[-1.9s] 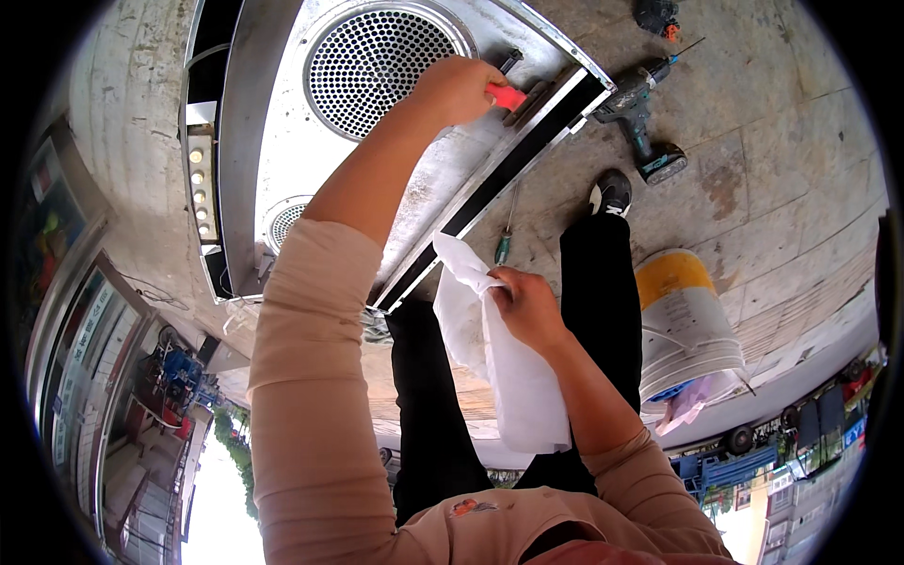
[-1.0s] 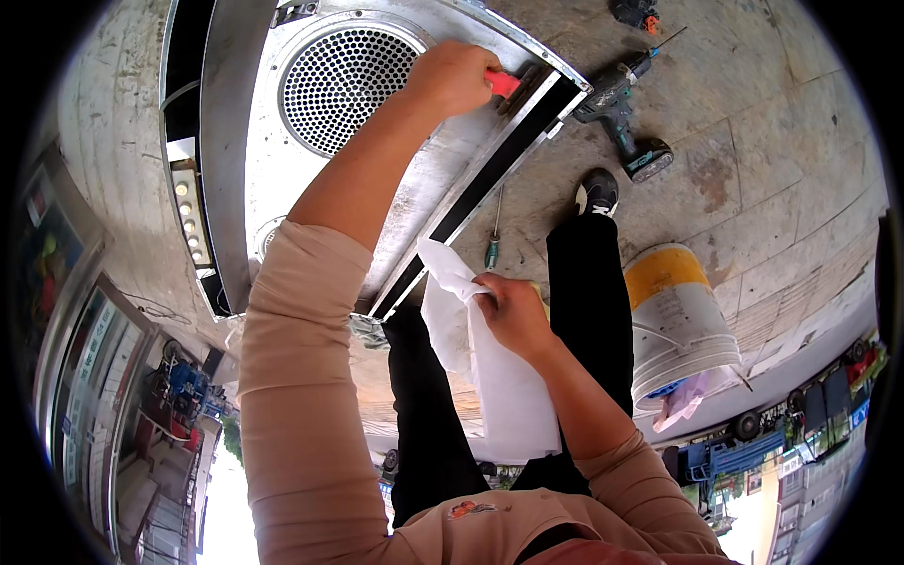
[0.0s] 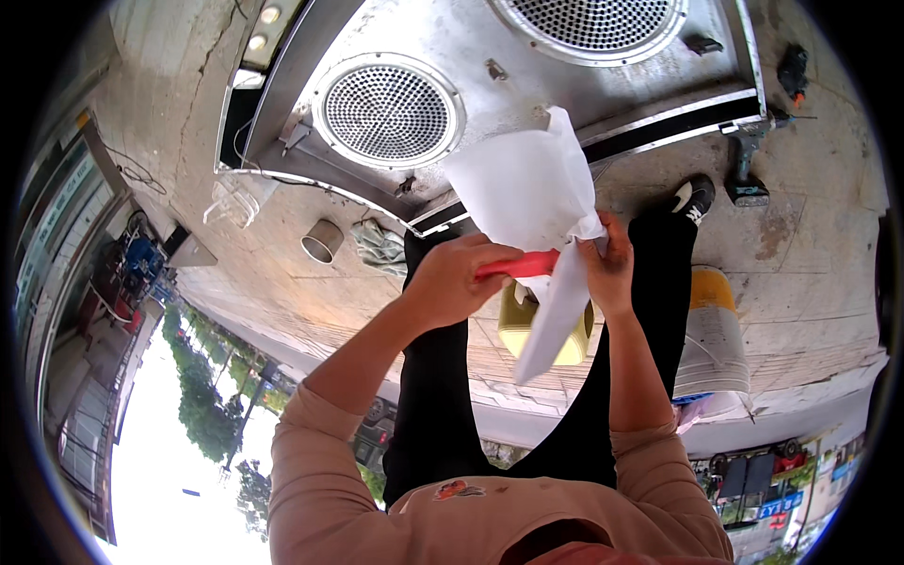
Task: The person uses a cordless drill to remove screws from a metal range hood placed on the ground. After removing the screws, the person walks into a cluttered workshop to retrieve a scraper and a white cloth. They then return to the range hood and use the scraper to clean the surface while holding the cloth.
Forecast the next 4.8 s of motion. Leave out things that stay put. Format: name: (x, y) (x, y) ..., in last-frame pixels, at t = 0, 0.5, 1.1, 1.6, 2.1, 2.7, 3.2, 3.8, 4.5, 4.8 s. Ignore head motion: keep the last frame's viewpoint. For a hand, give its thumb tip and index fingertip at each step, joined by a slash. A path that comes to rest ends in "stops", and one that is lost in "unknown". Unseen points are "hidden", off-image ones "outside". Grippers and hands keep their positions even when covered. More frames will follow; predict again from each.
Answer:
red-handled scraper: (528, 264) (413, 215) (445, 186) (456, 183) (470, 175) (492, 160) (516, 156) (544, 138) (595, 116) (610, 113)
white cloth: (540, 212) (544, 280) (528, 281) (523, 278) (527, 279) (532, 277) (537, 281) (541, 285) (546, 286) (551, 289)
left hand: (502, 280)/(516, 254) (397, 243)/(407, 225) (429, 207)/(441, 190) (436, 203)/(452, 189) (450, 191)/(467, 180) (469, 177)/(488, 164) (494, 176)/(500, 169) (521, 154)/(531, 151) (566, 130)/(572, 130) (582, 127)/(588, 125)
right hand: (581, 234)/(589, 216) (565, 251)/(566, 240) (543, 250)/(546, 240) (538, 249)/(539, 240) (541, 250)/(543, 240) (546, 250)/(549, 238) (550, 252)/(551, 240) (553, 252)/(555, 242) stops

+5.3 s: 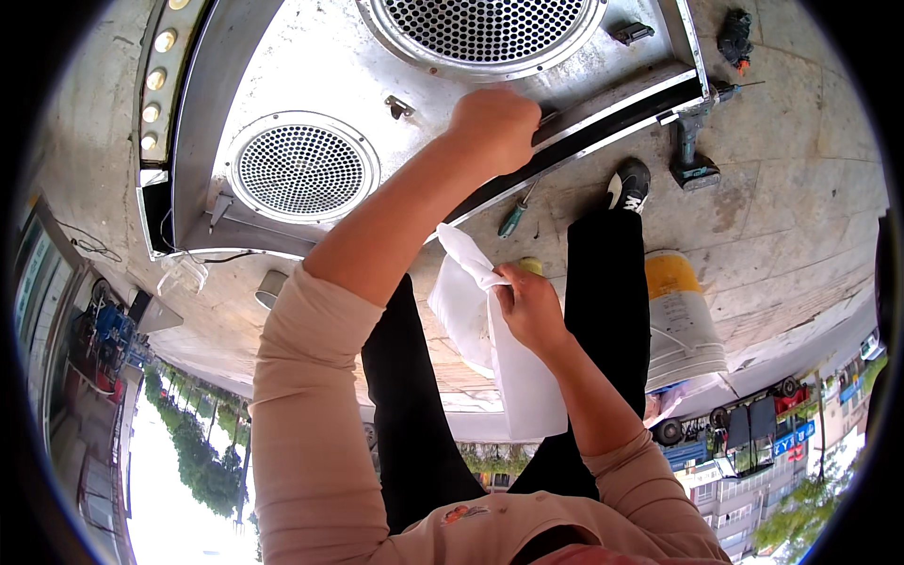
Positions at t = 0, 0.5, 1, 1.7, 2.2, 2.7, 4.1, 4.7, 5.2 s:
red-handled scraper: (542, 120) (442, 171) (396, 319) (378, 273) (459, 126) (489, 127) (408, 339) (327, 279) (346, 268)
white cloth: (496, 328) (485, 323) (450, 282) (495, 319) (492, 347) (509, 351) (453, 322) (452, 316) (442, 317)
left hand: (514, 141)/(518, 137) (404, 216)/(432, 193) (370, 359)/(383, 349) (345, 317)/(363, 303) (429, 119)/(454, 112) (462, 115)/(482, 110) (397, 359)/(395, 335) (321, 295)/(319, 279) (343, 285)/(340, 274)
right hand: (497, 290)/(498, 279) (498, 288)/(500, 274) (480, 284)/(481, 265) (501, 282)/(504, 271) (487, 294)/(492, 278) (500, 297)/(501, 280) (441, 301)/(442, 295) (460, 284)/(456, 270) (451, 283)/(446, 270)

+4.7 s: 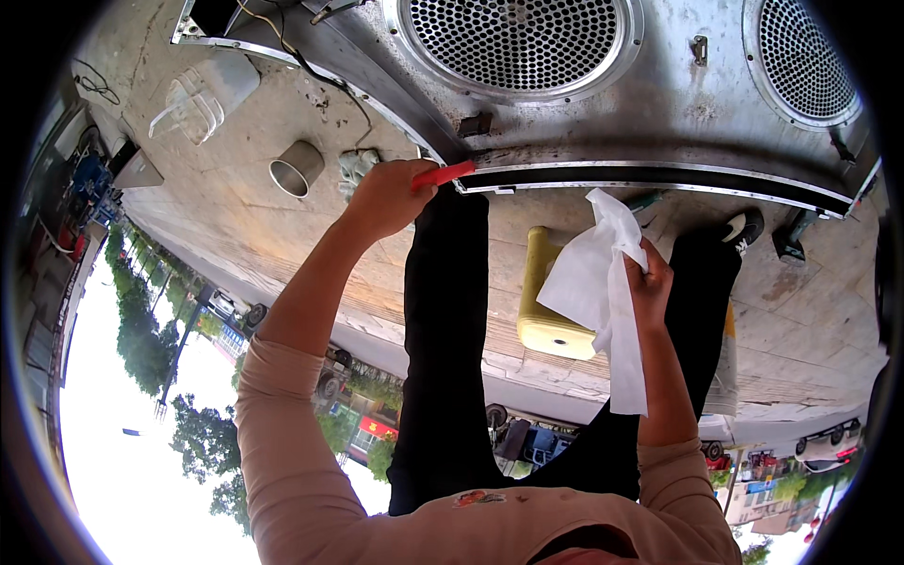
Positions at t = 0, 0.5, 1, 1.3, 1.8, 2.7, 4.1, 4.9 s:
red-handled scraper: (449, 172) (476, 169) (481, 167) (472, 193) (548, 277) (559, 310) (452, 191) (461, 168)
white cloth: (599, 287) (595, 284) (600, 284) (606, 280) (608, 292) (634, 295) (599, 290) (598, 293)
left hand: (431, 191)/(434, 168) (462, 189)/(462, 174) (474, 192)/(473, 169) (462, 230)/(464, 201) (495, 299)/(532, 287) (506, 339)/(539, 319) (432, 220)/(436, 192) (420, 179)/(453, 160)
right hand: (626, 255)/(627, 237) (623, 251)/(624, 234) (631, 251)/(631, 232) (633, 251)/(637, 233) (603, 263)/(611, 231) (634, 248)/(634, 231) (606, 254)/(615, 233) (606, 257)/(614, 236)

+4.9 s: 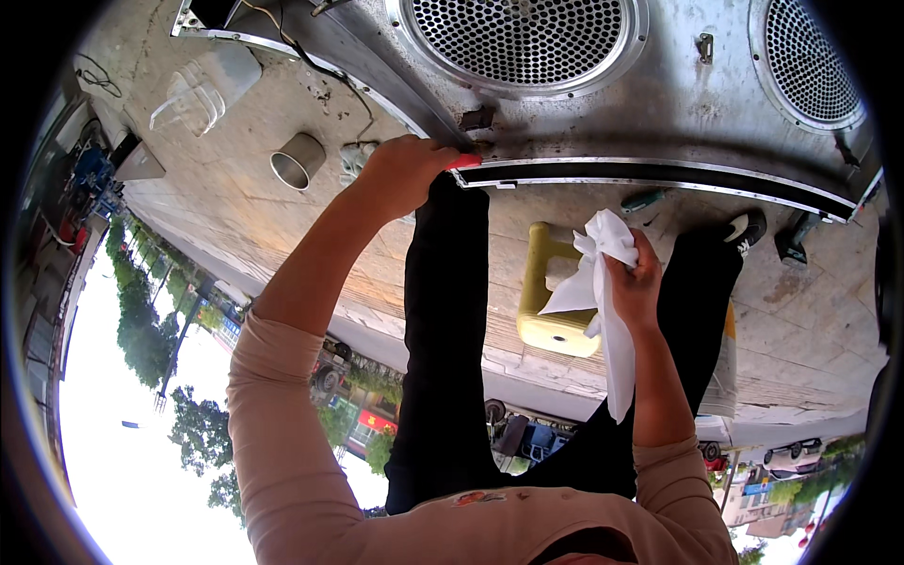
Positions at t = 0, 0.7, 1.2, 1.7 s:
red-handled scraper: (463, 161) (482, 160) (477, 174) (479, 160)
left hand: (422, 172)/(455, 153) (468, 190)/(475, 166) (448, 210)/(465, 184) (464, 196)/(476, 172)

